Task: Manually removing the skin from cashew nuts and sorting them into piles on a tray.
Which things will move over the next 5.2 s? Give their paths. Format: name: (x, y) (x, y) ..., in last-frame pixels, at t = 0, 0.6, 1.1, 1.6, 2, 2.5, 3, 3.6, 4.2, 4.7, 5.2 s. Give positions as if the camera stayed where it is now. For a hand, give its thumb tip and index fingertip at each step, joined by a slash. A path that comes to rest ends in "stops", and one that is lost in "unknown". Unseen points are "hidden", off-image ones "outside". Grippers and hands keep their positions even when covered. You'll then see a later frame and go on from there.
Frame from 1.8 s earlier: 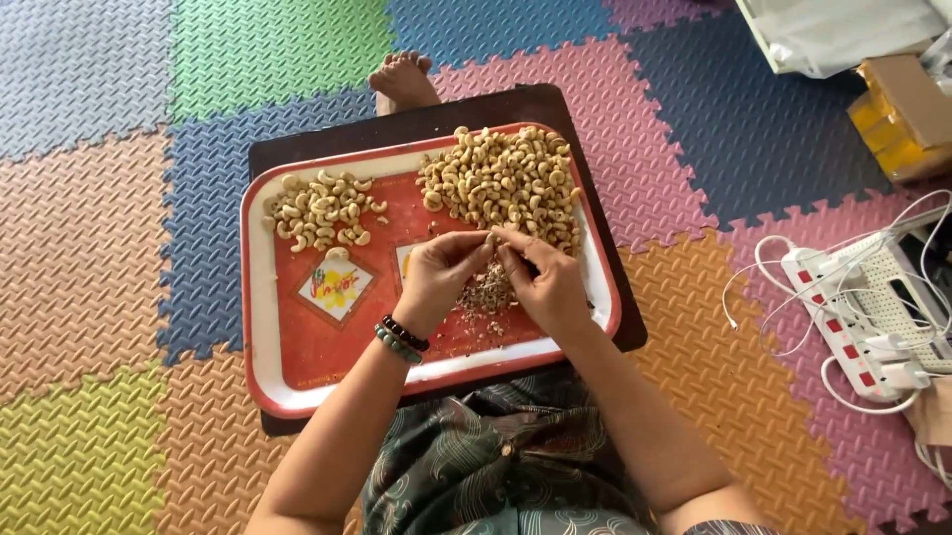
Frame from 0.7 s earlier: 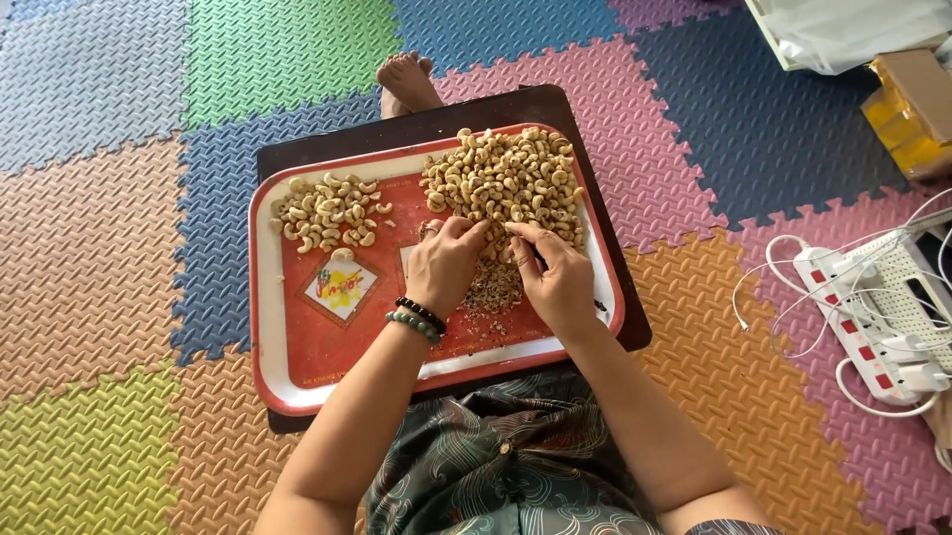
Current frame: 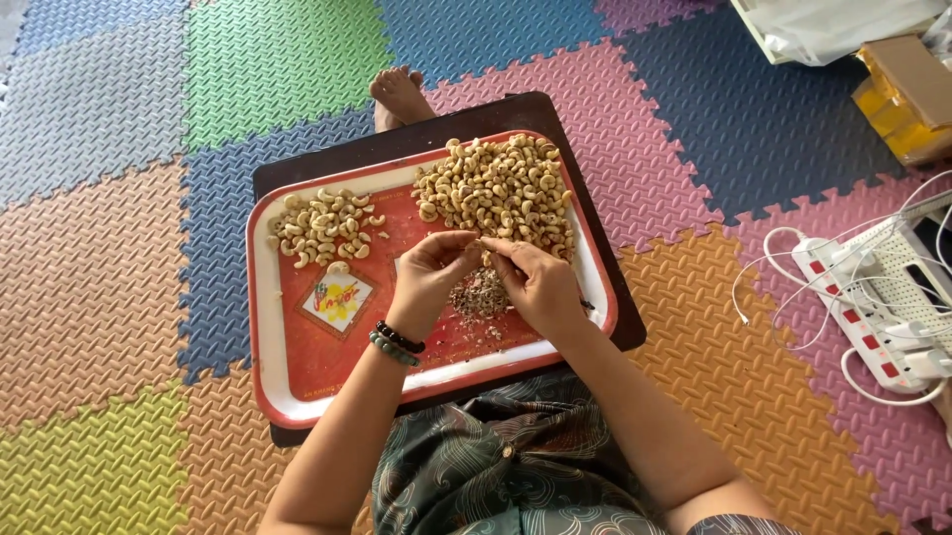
cashew nut: (479, 244) (474, 249) (478, 246) (484, 272) (478, 250) stops
left hand: (480, 254)/(472, 235) (481, 256)/(467, 229) (473, 256)/(469, 235) (481, 286)/(478, 272) (472, 258)/(472, 238) (475, 257)/(472, 236) (478, 261)/(470, 236) (483, 266)/(474, 243) (483, 270)/(474, 247) (481, 266)/(472, 245) (475, 261)/(471, 238)

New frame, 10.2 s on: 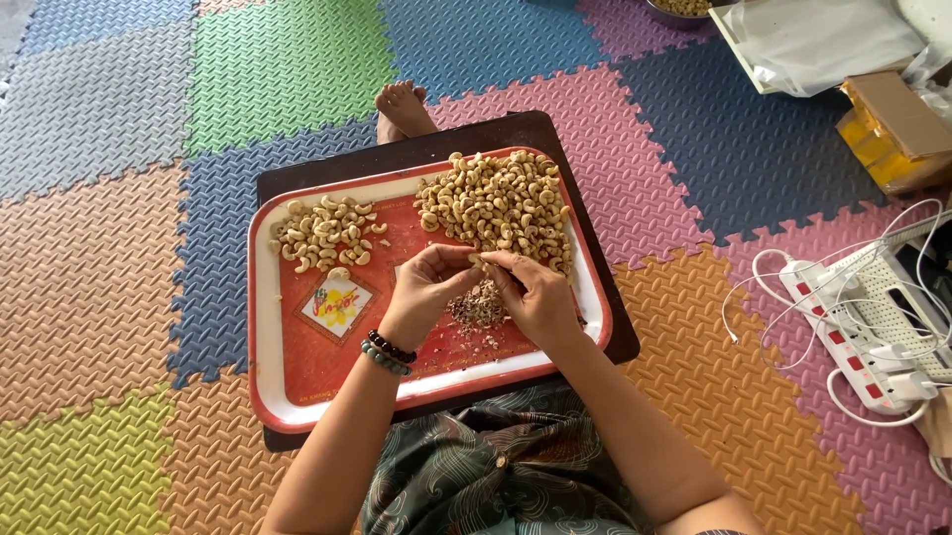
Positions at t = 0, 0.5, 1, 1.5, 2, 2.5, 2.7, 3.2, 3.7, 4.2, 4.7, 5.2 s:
cashew nut: (478, 260) (479, 261) (480, 264) (476, 257) (473, 254) (346, 255) hidden hidden hidden hidden hidden hidden
left hand: (480, 272)/(471, 250) (484, 275)/(474, 254) (483, 277)/(475, 256) (478, 272)/(468, 248) (477, 267)/(467, 242) (417, 236)/(405, 209) (446, 241)/(436, 215) (467, 252)/(462, 231) (482, 266)/(481, 241) (479, 268)/(480, 248) stops

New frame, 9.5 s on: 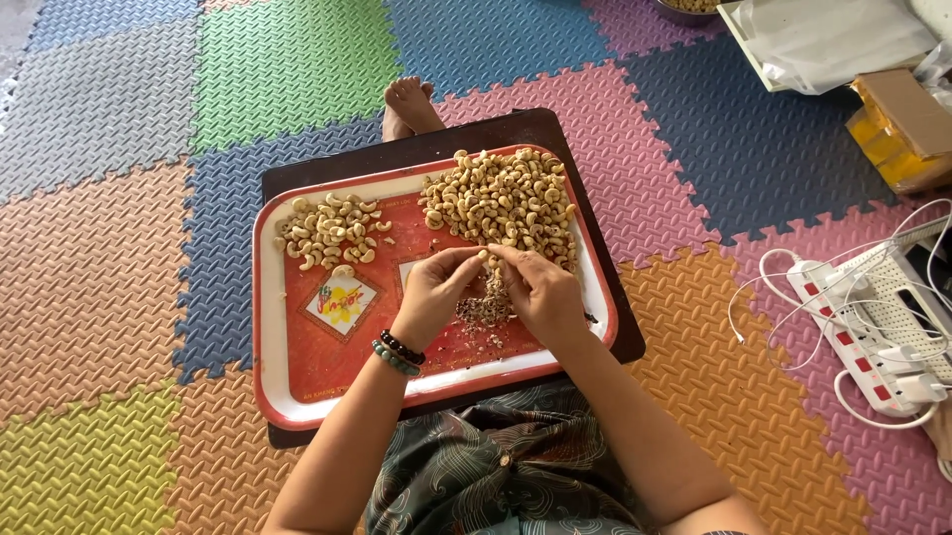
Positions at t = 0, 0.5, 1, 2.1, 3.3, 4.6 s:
left hand: (475, 258)/(479, 250) (478, 259)/(481, 249) (484, 266)/(480, 255) (478, 258)/(477, 251) (436, 235)/(432, 248) (478, 269)/(480, 243)

